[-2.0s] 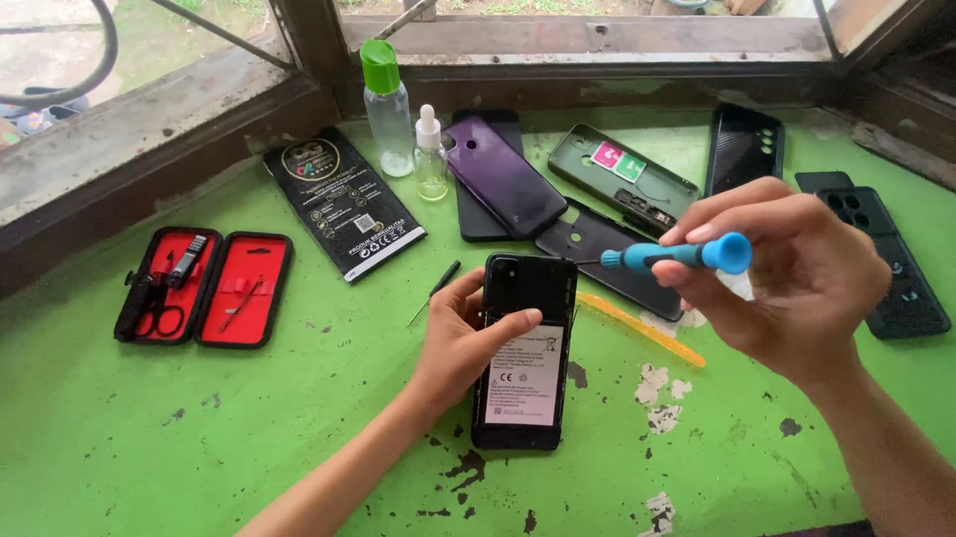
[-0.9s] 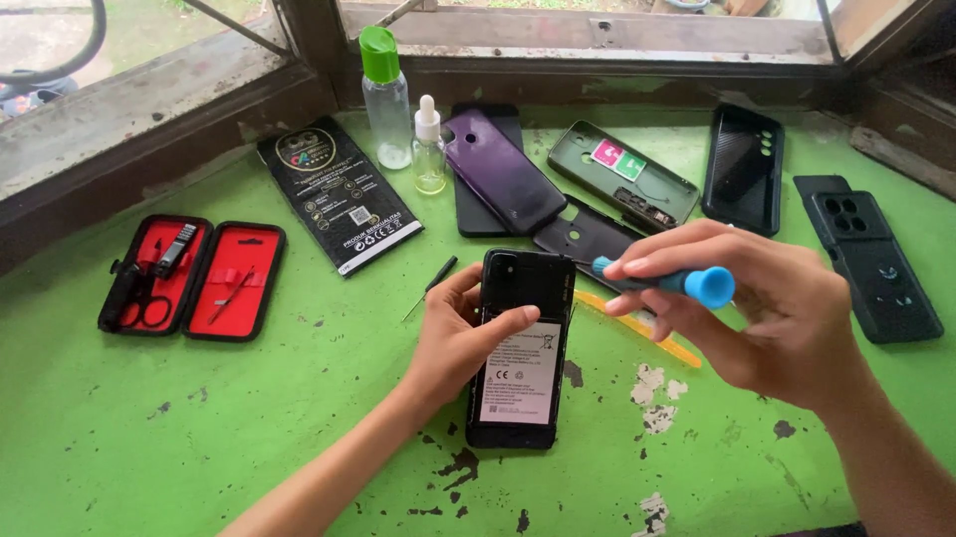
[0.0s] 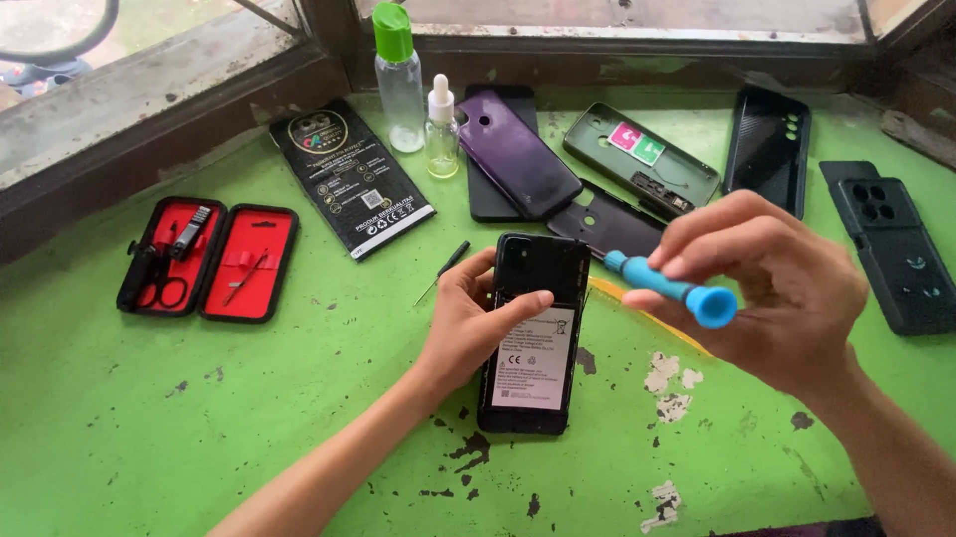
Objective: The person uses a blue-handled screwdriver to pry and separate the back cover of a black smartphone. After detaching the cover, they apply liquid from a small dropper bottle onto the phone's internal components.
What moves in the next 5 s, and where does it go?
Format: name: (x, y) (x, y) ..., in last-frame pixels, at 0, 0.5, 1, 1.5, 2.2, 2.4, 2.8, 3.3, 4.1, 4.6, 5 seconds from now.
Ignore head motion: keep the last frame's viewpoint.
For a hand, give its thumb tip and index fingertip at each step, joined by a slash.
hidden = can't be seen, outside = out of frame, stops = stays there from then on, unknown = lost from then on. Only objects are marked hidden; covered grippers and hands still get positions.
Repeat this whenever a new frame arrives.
blue-handled screwdriver: (660, 283) (667, 272) (755, 307) (735, 354) (696, 375) (695, 374) (688, 379) (672, 388) (667, 380) (669, 363) (667, 359)
left hand: (550, 301)/(538, 261) (550, 299)/(540, 262) (544, 291)/(535, 259) (564, 322)/(540, 264) stops
right hand: (635, 309)/(672, 267) (639, 305)/(663, 262) (746, 325)/(790, 289) (762, 370)/(779, 343) (717, 407)/(725, 375) (714, 404)/(725, 374) (703, 408)/(712, 377) (655, 417)/(703, 381) (630, 397)/(674, 365) (680, 387)/(681, 361) (683, 406)/(704, 354)

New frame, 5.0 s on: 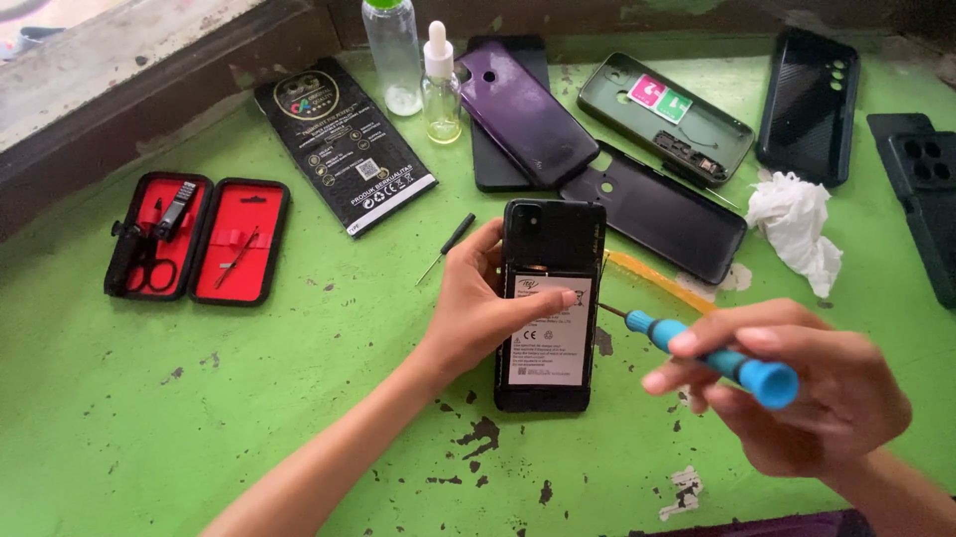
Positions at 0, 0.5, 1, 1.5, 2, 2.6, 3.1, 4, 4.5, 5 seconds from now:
black smartphone with exposed battery: (550, 306) (547, 299) (541, 288) (538, 282) (535, 271) stops
blue-handled screwdriver: (696, 349) (692, 364) (656, 328) (726, 327) (713, 348) (698, 344) (688, 345) (684, 352) (685, 354) (689, 358)
left hand: (575, 299)/(553, 232) (570, 292)/(546, 233) (543, 273)/(514, 229) (537, 270)/(515, 233) (536, 262)/(507, 217) (535, 261)/(510, 216) (536, 262)/(513, 225) (536, 264)/(505, 217) stops
right hand: (713, 401)/(741, 345) (670, 395)/(747, 371) (666, 385)/(702, 342) (745, 352)/(825, 342) (731, 378)/(800, 378) (715, 380)/(772, 375) (707, 380)/(734, 355) (668, 386)/(699, 364) (672, 376)/(688, 357) (654, 373)/(672, 358)

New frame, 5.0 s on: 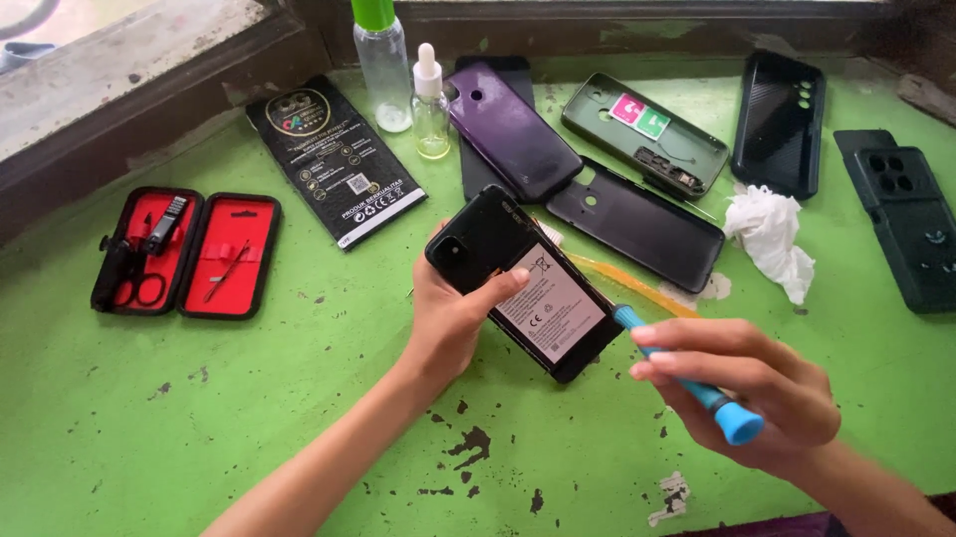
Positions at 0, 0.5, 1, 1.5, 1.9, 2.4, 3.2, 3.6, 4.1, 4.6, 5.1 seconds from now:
blue-handled screwdriver: (672, 361) (716, 352) (748, 354) (727, 345) (716, 351) (706, 362) (698, 375) (701, 363) (714, 365) (725, 352) (716, 362)
left hand: (523, 276)/(496, 229) (525, 277)/(492, 227) (525, 277)/(495, 222) (525, 275)/(494, 231) (524, 275)/(494, 227) (523, 276)/(494, 223) (525, 274)/(497, 229) (526, 273)/(499, 226) (528, 276)/(502, 232) (481, 236)/(498, 237) (493, 244)/(494, 247)
right hand: (639, 377)/(656, 361) (684, 363)/(728, 352) (725, 355)/(765, 339) (704, 345)/(743, 335) (686, 358)/(729, 341) (654, 378)/(682, 352) (666, 416)/(718, 365) (707, 382)/(695, 358) (682, 375)/(710, 366) (750, 374)/(723, 358) (714, 394)/(742, 368)

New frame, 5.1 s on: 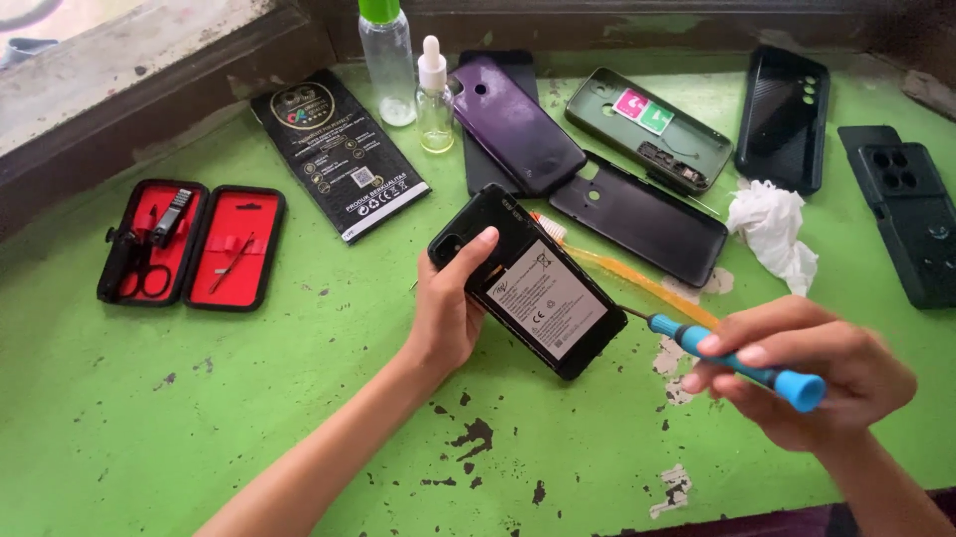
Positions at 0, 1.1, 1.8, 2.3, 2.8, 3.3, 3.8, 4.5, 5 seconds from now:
black smartphone with exposed battery: (527, 282) (526, 282) (519, 271) (520, 273) (519, 274) (517, 273) stops
blue-handled screwdriver: (720, 354) (739, 388) (674, 410) (672, 410) (666, 412) (662, 414) (658, 406) (656, 424) (656, 409)
left hand: (498, 237)/(498, 240) (498, 235)/(500, 242) (476, 222)/(452, 229) (477, 225)/(455, 234) (482, 226)/(485, 229) (481, 222)/(485, 230) (478, 219)/(484, 225) (476, 221)/(454, 231) (470, 219)/(435, 237)
right hand: (718, 386)/(746, 360) (761, 409)/(814, 389) (700, 436)/(729, 416) (698, 439)/(720, 416) (691, 437)/(719, 416) (682, 441)/(713, 426) (677, 433)/(701, 413) (650, 453)/(703, 436) (673, 422)/(660, 419)

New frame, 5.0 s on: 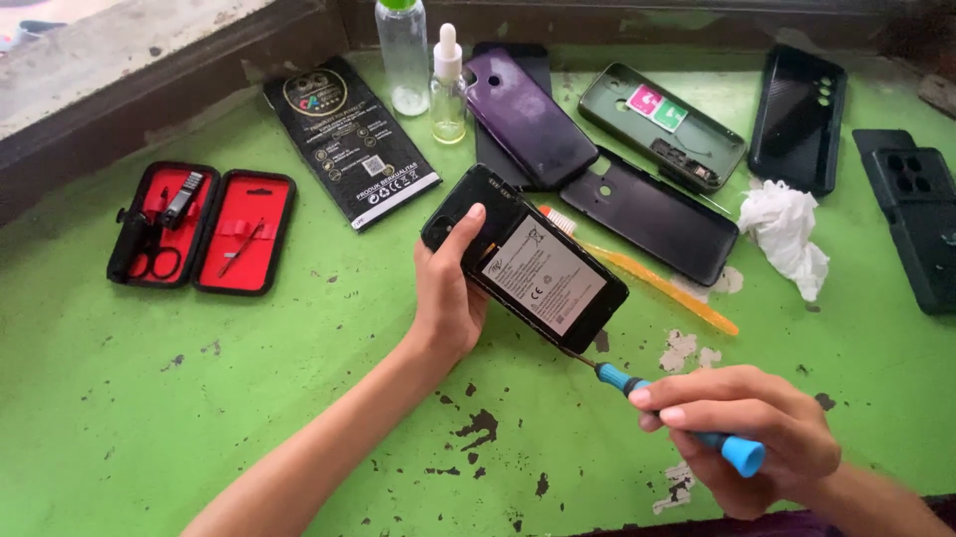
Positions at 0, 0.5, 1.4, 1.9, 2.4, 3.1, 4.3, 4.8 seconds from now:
blue-handled screwdriver: (665, 407) (662, 402) (652, 408) (656, 418) (662, 412) (637, 402) stops
left hand: (481, 211)/(444, 230) (484, 209)/(477, 216) (480, 209)/(457, 222) (480, 209)/(457, 225) (478, 206)/(458, 220) (484, 210)/(494, 222) (492, 210)/(493, 212) (491, 212)/(496, 224)
right hand: (682, 421)/(669, 418) (655, 430)/(677, 416) (673, 436)/(670, 423) (650, 454)/(647, 435) (660, 440)/(661, 435) (662, 441)/(662, 417) (654, 426)/(654, 411) (648, 430)/(648, 414)

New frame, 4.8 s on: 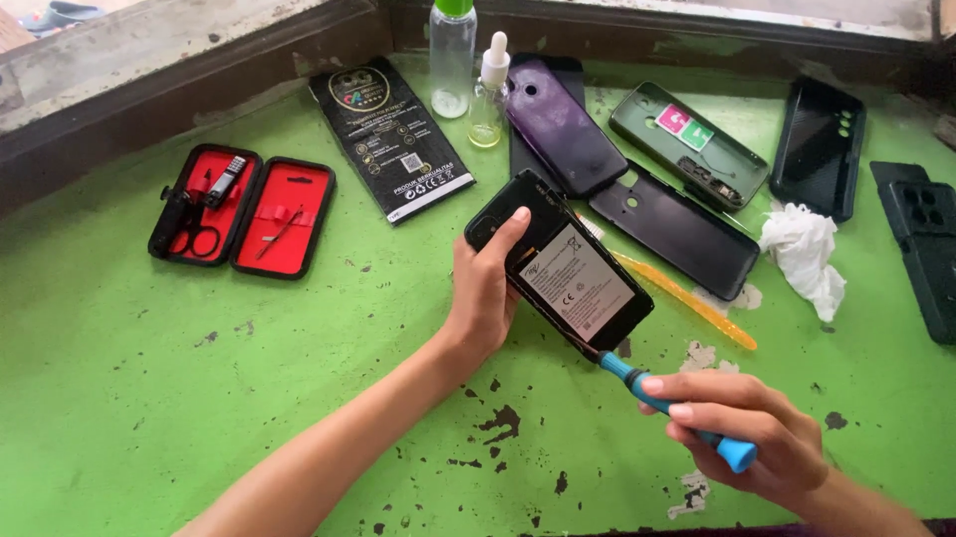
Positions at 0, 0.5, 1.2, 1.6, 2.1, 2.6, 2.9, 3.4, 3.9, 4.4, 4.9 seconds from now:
blue-handled screwdriver: (660, 398) (654, 405) (642, 415) (632, 425) (634, 415) (648, 408) (644, 409) (651, 403) (644, 413) (646, 401) (685, 351)
left hand: (530, 213)/(533, 225) (533, 215)/(537, 226) (529, 213)/(524, 216) (532, 213)/(536, 220) (531, 211)/(537, 218) (530, 211)/(532, 221) (531, 210)/(529, 211) (528, 210)/(510, 217) (534, 212)/(533, 215) (526, 209)/(524, 213) (527, 209)/(538, 215)
right hand: (675, 431)/(677, 415) (670, 433)/(667, 417) (649, 454)/(653, 438) (640, 466)/(647, 453) (634, 455)/(663, 438) (639, 438)/(671, 415) (650, 438)/(659, 417) (650, 426)/(657, 420) (633, 451)/(669, 412) (664, 449)/(660, 422) (688, 383)/(727, 356)

